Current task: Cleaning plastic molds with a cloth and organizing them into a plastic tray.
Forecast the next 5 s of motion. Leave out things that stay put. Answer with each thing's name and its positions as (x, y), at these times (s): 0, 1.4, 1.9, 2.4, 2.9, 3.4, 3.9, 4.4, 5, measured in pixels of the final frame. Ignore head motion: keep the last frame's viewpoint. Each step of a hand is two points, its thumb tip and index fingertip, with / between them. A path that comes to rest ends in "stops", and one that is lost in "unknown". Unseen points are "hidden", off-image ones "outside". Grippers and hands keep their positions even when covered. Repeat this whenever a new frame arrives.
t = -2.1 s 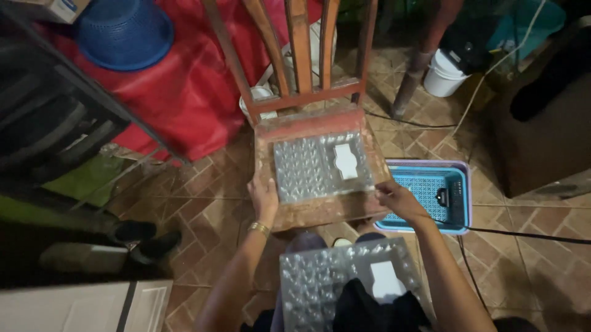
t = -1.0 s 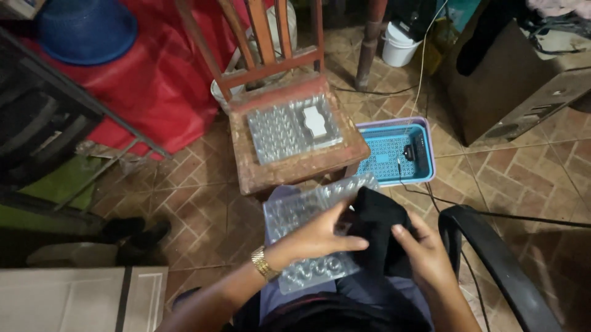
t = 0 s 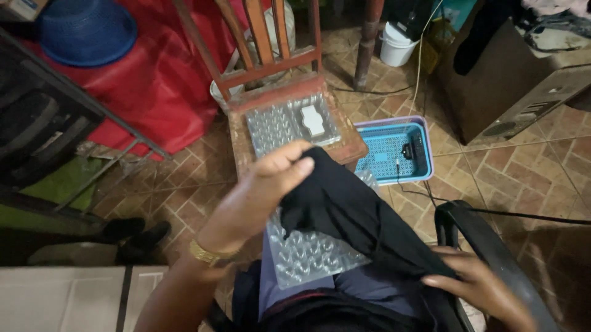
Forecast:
clear plastic mold with white label: (321, 242) (337, 234) (338, 233) (333, 232) (329, 234) (332, 235) (329, 234) (335, 235) (334, 234)
black cloth: (356, 212) (344, 222) (366, 242) (380, 240) (359, 240) (352, 248) (352, 203) (388, 252) (371, 206)
left hand: (313, 161)/(329, 169) (284, 193)/(283, 198) (282, 196)/(283, 201) (282, 189)/(274, 203) (282, 187)/(279, 196) (282, 193)/(280, 195) (279, 195)/(280, 196) (278, 197)/(284, 194) (280, 198)/(285, 197)
right hand: (426, 282)/(418, 272) (329, 240)/(341, 220) (336, 214)/(343, 199) (362, 228)/(375, 213) (346, 246)/(351, 235) (341, 263)/(346, 247) (338, 214)/(346, 201) (368, 263)/(386, 256) (353, 220)/(363, 205)

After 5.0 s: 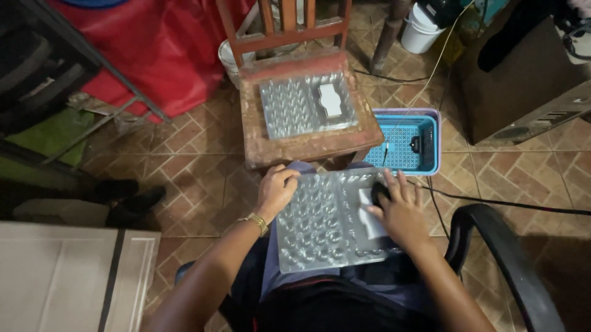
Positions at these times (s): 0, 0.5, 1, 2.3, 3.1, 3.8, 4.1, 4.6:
black cloth: (380, 196) (379, 189) (372, 189) (367, 250) (375, 193) (401, 232) (386, 249) (391, 206)
right hand: (368, 210)/(379, 195) (365, 203)/(378, 189) (360, 204)/(370, 191) (365, 267)/(369, 262) (364, 209)/(372, 195) (386, 247)/(401, 243) (370, 270)/(387, 268) (390, 219)/(391, 215)

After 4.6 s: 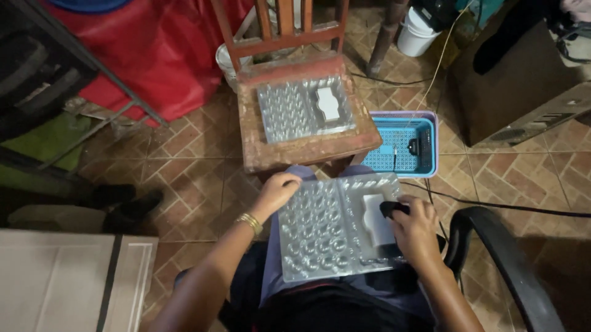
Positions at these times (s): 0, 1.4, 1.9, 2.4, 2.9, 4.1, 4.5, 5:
black cloth: (392, 210) (388, 208) (407, 237) (454, 276) (403, 279) (347, 233) (343, 198) (364, 252)
right hand: (391, 223)/(392, 219) (353, 214)/(358, 203) (386, 265)/(393, 262) (479, 305)/(482, 315) (403, 247)/(398, 244) (343, 254)/(341, 231) (327, 214)/(334, 194) (344, 298)/(346, 261)

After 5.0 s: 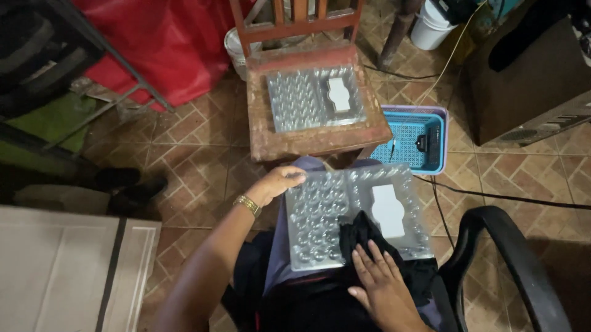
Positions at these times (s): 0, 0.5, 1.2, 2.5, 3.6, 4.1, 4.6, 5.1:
black cloth: (371, 245) (343, 186) (365, 236) (383, 229) (376, 237) (378, 237) (381, 242) (378, 244)
right hand: (348, 290)/(353, 253) (330, 205)/(340, 177) (375, 257)/(365, 242) (374, 209)/(376, 204) (343, 180)/(336, 184) (355, 181)/(348, 186) (350, 191)/(346, 201) (349, 197)/(341, 205)

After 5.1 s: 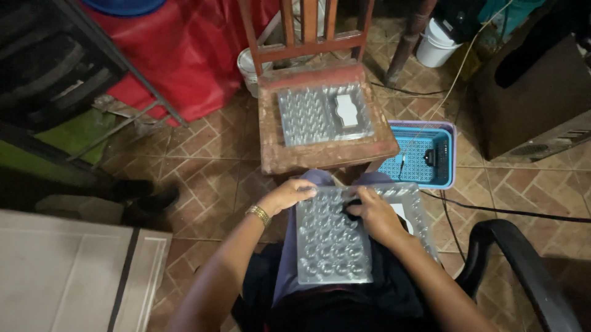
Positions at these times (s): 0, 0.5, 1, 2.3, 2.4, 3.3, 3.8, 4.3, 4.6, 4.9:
clear plastic mold with white label: (362, 233) (364, 232) (363, 233) (379, 236) (377, 233) (376, 205) stops
black cloth: (388, 256) (384, 255) (385, 254) (397, 259) (396, 257) (390, 207) (389, 208) (391, 207) (397, 205) (384, 224)
left hand: (318, 193)/(319, 188) (318, 191)/(318, 186) (317, 192)/(318, 187) (339, 215)/(329, 198) (336, 218)/(328, 200) (331, 198)/(330, 181) (331, 192)/(331, 180) (326, 194)/(326, 183) (330, 192)/(329, 182) (331, 192)/(331, 180)
right hand: (358, 209)/(350, 217) (327, 204)/(333, 201) (329, 198)/(339, 196) (351, 200)/(355, 199) (351, 199)/(356, 198) (334, 178)/(341, 170) (333, 179)/(340, 175) (313, 184)/(321, 177) (321, 176)/(328, 171) (328, 172)/(330, 173)

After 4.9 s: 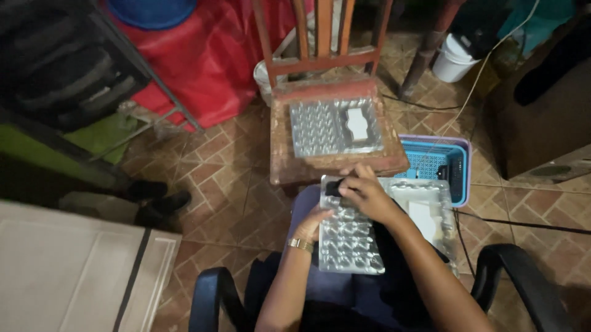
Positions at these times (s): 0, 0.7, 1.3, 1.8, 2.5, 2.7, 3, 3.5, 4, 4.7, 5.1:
black cloth: (392, 247) (408, 232) (413, 246) (417, 238) (417, 235) (420, 236) (417, 236) (421, 244) (422, 240) (410, 248) (427, 243)
left hand: (339, 210)/(341, 197) (329, 204)/(343, 190) (337, 201)/(340, 198) (336, 209)/(339, 201) (339, 205)/(339, 199) (343, 207)/(341, 200) (340, 206)/(338, 201) (337, 211)/(340, 202) (337, 212)/(338, 199) (335, 215)/(335, 203) (333, 216)/(334, 203)
right hand: (337, 191)/(339, 192) (331, 214)/(337, 205) (361, 204)/(363, 204) (338, 216)/(350, 211) (338, 215)/(346, 207) (344, 216)/(353, 208) (339, 216)/(346, 209) (366, 213)/(367, 212) (356, 215)/(361, 209) (398, 208)/(398, 212) (375, 211)/(378, 212)

